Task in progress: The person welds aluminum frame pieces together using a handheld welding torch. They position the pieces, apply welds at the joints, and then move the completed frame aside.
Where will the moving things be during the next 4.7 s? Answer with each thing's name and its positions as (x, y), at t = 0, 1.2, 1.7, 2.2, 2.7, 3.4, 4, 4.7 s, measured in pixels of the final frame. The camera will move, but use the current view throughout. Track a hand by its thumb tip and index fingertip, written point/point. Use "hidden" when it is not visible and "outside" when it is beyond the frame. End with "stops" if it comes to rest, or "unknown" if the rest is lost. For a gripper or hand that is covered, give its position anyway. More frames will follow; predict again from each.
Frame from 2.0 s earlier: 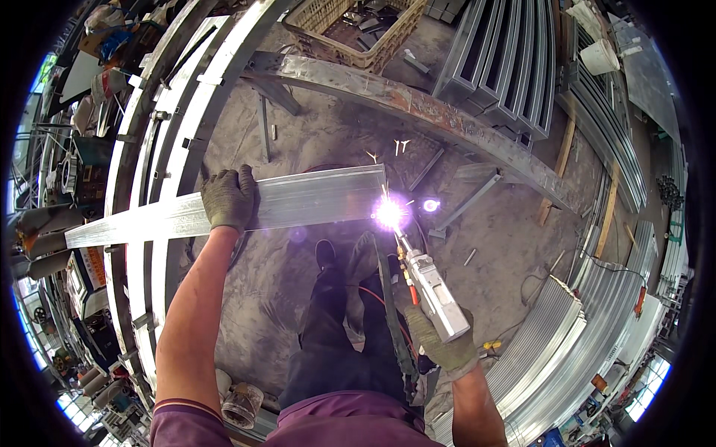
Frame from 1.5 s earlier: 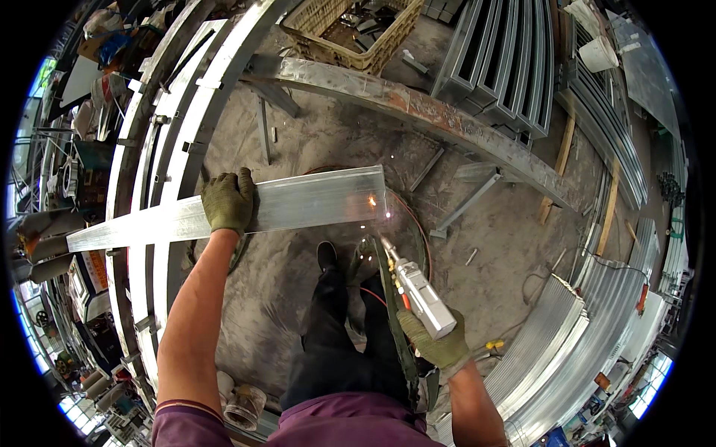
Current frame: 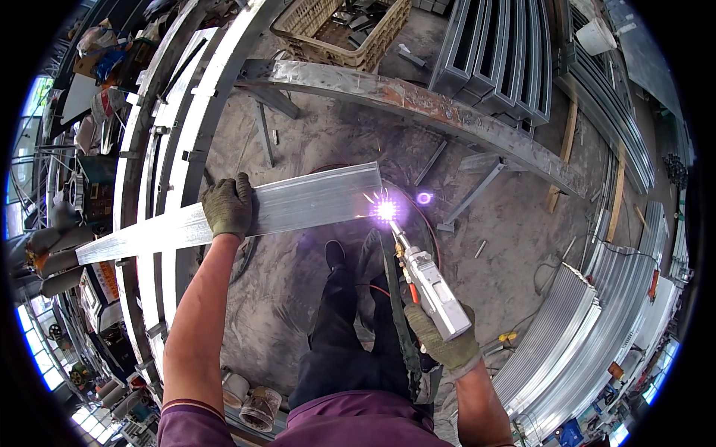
long aluminum frame: (252, 210) (251, 211) (246, 211) (246, 213) (245, 212) (234, 216) (224, 218) (210, 214)
handheld welding torch: (433, 291) (430, 293) (439, 291) (441, 276) (464, 269) (509, 263) (477, 25) (405, 54)
left hand: (245, 177)/(238, 192) (244, 177)/(239, 192) (242, 178)/(237, 193) (242, 179)/(237, 194) (239, 179)/(234, 193) (235, 181)/(231, 196) (253, 188)/(249, 199) (251, 200)/(249, 205)
right hand: (409, 318)/(415, 301) (407, 314)/(415, 299) (414, 313)/(422, 298) (409, 302)/(417, 289) (430, 294)/(438, 277) (473, 285)/(483, 274) (454, 46)/(467, 54) (407, 81)/(411, 84)

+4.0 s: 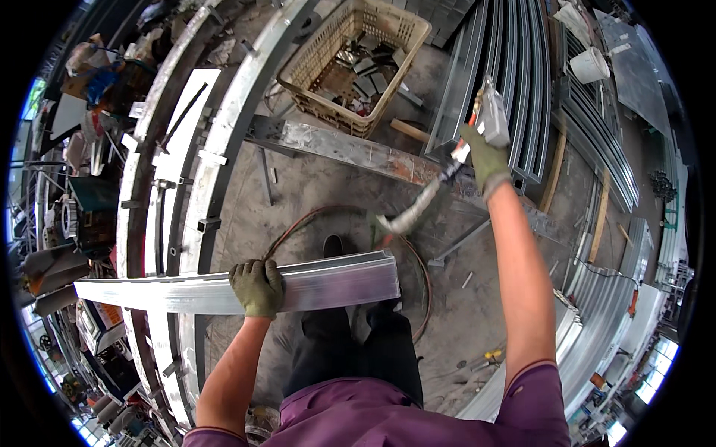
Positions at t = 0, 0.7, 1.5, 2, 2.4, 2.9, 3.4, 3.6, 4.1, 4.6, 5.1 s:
long aluminum frame: (246, 291) (234, 289) (200, 299) (176, 299) (157, 295) (176, 306) (272, 315) (280, 317) (301, 307) (331, 324) (419, 351)
handheld welding torch: (490, 115) (419, 127) (395, 150) stops
left hand: (271, 263)/(267, 270) (272, 276)/(269, 278) (279, 260)/(272, 263) (281, 256)/(278, 251) (186, 304)/(181, 304) (151, 307)/(168, 310) (158, 311)/(145, 308) (153, 310)/(139, 302) (175, 307)/(172, 299) (196, 318)/(195, 314) (255, 364)/(249, 353)
right hand: (462, 128)/(471, 128) (409, 143)/(411, 143) (367, 232)/(374, 216) (309, 301)/(306, 264) (246, 294)/(255, 270) (280, 331)/(292, 315) (318, 325)/(319, 317) (319, 325)/(321, 316) (310, 323)/(313, 318) (367, 337)/(369, 333) (445, 357)/(448, 347)

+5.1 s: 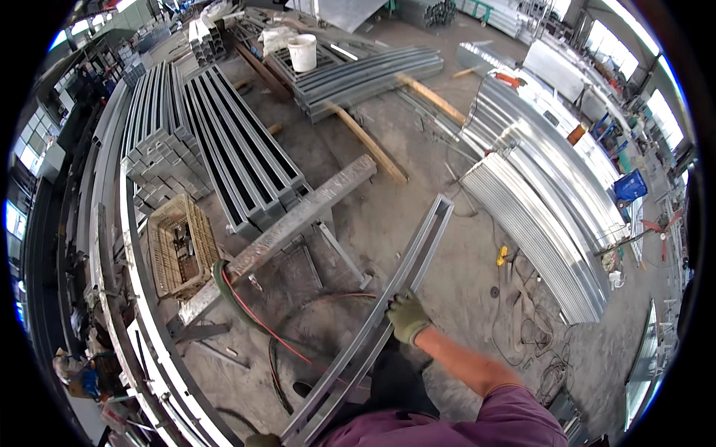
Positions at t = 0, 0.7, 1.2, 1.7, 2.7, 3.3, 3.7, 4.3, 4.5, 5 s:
long aluminum frame: (369, 341) (439, 260) (418, 213) (430, 147) (397, 75) (392, 66) (389, 70) (393, 75) (393, 90) (373, 86)
left hand: (283, 446)/(279, 444) (336, 359)/(325, 360) (365, 259)/(358, 264) unknown
right hand: (395, 322)/(392, 315) (473, 228)/(481, 217) (423, 216)/(419, 225) (428, 150)/(428, 159) (424, 81)/(420, 84) (427, 74)/(426, 78) (423, 74)/(422, 78) (406, 80)/(406, 83) (404, 83)/(405, 87) (413, 81)/(413, 85)

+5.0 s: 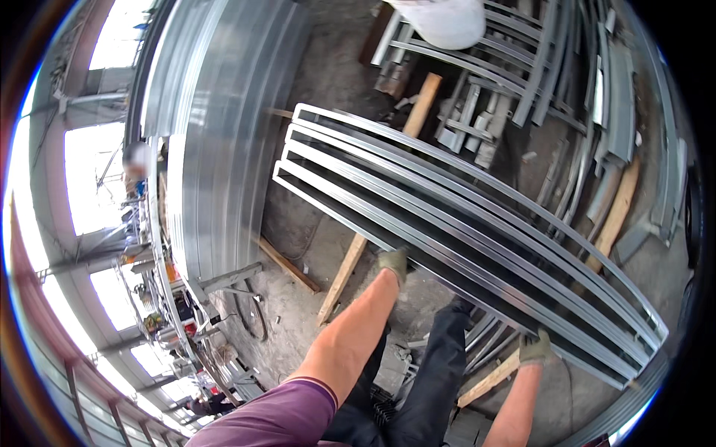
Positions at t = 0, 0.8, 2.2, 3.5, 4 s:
long aluminum frame: (442, 268) (419, 241) hidden hidden hidden
left hand: (411, 246)/(408, 245) (394, 337)/(393, 333) (351, 413)/(364, 411) (305, 399)/(312, 398) (295, 422)/(299, 419)
right hand: (545, 327)/(540, 323) (523, 335)/(521, 340) (328, 268)/(337, 263) (224, 383)/(227, 381) (254, 408)/(257, 404)

